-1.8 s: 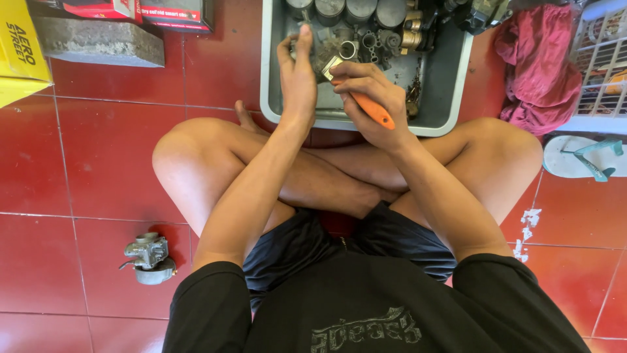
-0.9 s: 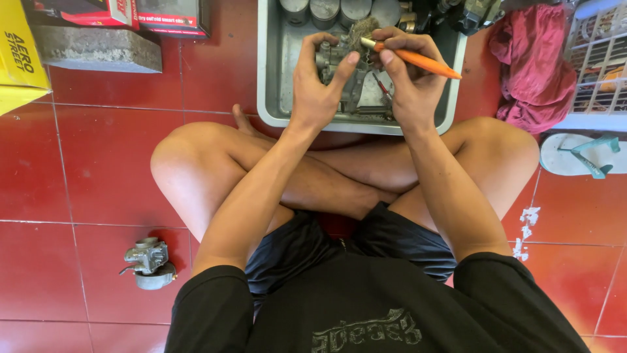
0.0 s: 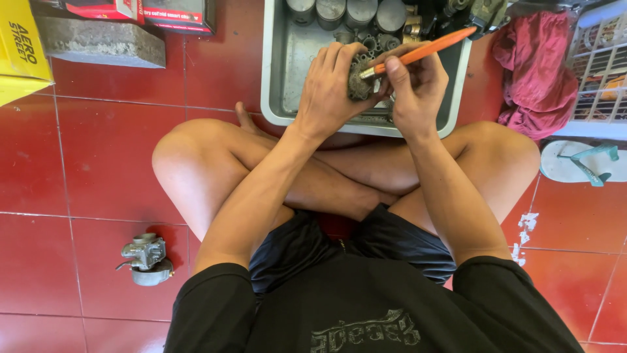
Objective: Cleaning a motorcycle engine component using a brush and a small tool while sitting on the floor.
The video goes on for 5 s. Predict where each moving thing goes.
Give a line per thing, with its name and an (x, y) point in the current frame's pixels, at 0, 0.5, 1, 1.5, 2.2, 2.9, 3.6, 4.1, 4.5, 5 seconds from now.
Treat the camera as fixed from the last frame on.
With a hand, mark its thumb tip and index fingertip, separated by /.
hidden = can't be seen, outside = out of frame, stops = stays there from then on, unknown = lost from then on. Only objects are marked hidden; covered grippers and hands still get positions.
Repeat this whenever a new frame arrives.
orange-handled brush: (407, 58) (365, 96) (444, 45) (392, 63) (426, 46) (405, 54) (434, 61) (443, 50) (383, 81) (442, 72)
small grey carburetor part: (357, 76) (351, 60) (354, 64) (344, 59) (343, 60) (351, 70) (341, 97) (332, 70) (349, 74) (340, 60)
left hand: (383, 87)/(361, 46) (345, 79)/(351, 28) (380, 85)/(346, 19) (372, 71)/(337, 20) (350, 61)/(338, 33) (365, 80)/(361, 47) (347, 40)/(365, 86) (321, 27)/(328, 39) (359, 59)/(343, 24) (308, 28)/(343, 35)
right hand: (390, 62)/(398, 53) (349, 90)/(354, 82) (434, 41)/(430, 39) (375, 60)/(379, 54) (411, 46)/(405, 43) (385, 63)/(387, 67) (405, 70)/(402, 61) (415, 42)/(413, 37) (360, 73)/(354, 66) (478, 38)/(404, 48)

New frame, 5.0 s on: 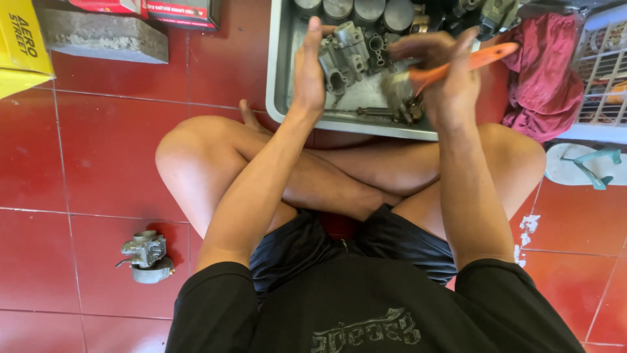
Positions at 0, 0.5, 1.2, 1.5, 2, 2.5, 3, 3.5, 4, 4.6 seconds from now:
orange-handled brush: (443, 71) (433, 52) (399, 52) (370, 54) (440, 29) (435, 59) (370, 94) (398, 72) (388, 115) (383, 94)
small grey carburetor part: (341, 59) (336, 62) (318, 43) (324, 55) (319, 56) (327, 58) (317, 66) (300, 78) stops
large grey carburetor body: (379, 49) (379, 49) (379, 49) (384, 43) (396, 43) (405, 26) (360, 39) (359, 46) (409, 73) (338, 38)
left hand: (309, 27)/(344, 35) (309, 35)/(333, 42) (291, 29)/(310, 33) (311, 40)/(305, 46) (306, 41)/(310, 55) (329, 64)/(311, 42) (328, 30)/(346, 22) (359, 53)/(347, 23) (394, 100)/(381, 19) (306, 21)/(330, 18)
right hand: (479, 37)/(405, 47) (413, 25)/(412, 33) (394, 54)/(392, 59) (371, 63)/(388, 62) (417, 36)/(420, 48) (434, 32)/(415, 39) (353, 79)/(358, 62) (378, 56)/(377, 33) (436, 44)/(373, 69) (376, 44)/(345, 65)

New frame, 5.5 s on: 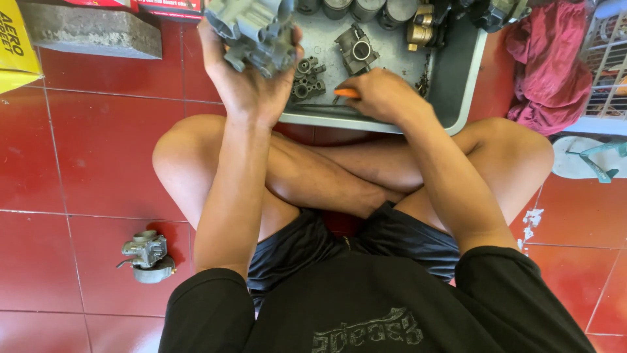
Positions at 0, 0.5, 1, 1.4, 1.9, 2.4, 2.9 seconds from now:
orange-handled brush: (349, 93) (345, 95) (408, 67) (419, 85) (399, 101) (410, 79) (383, 109)
large grey carburetor body: (255, 31) (305, 42) (305, 40) (341, 49) (344, 50) (352, 55) (349, 58)
small brass-tipped screw piece: hidden hidden (362, 53) (373, 60) (369, 64) (372, 71) (369, 67)
left hand: (207, 21)/(255, 1) (239, 17)/(323, 21) (263, 19)/(315, 8) (321, 45)/(328, 2) (326, 49)/(331, 5) (345, 53)/(337, 9) (334, 49)/(337, 17)
right hand: (353, 102)/(346, 91) (358, 97)/(364, 100) (370, 67)/(376, 53) (374, 69)/(387, 56) (373, 76)/(376, 67) (378, 77)/(387, 70) (372, 76)/(373, 74)

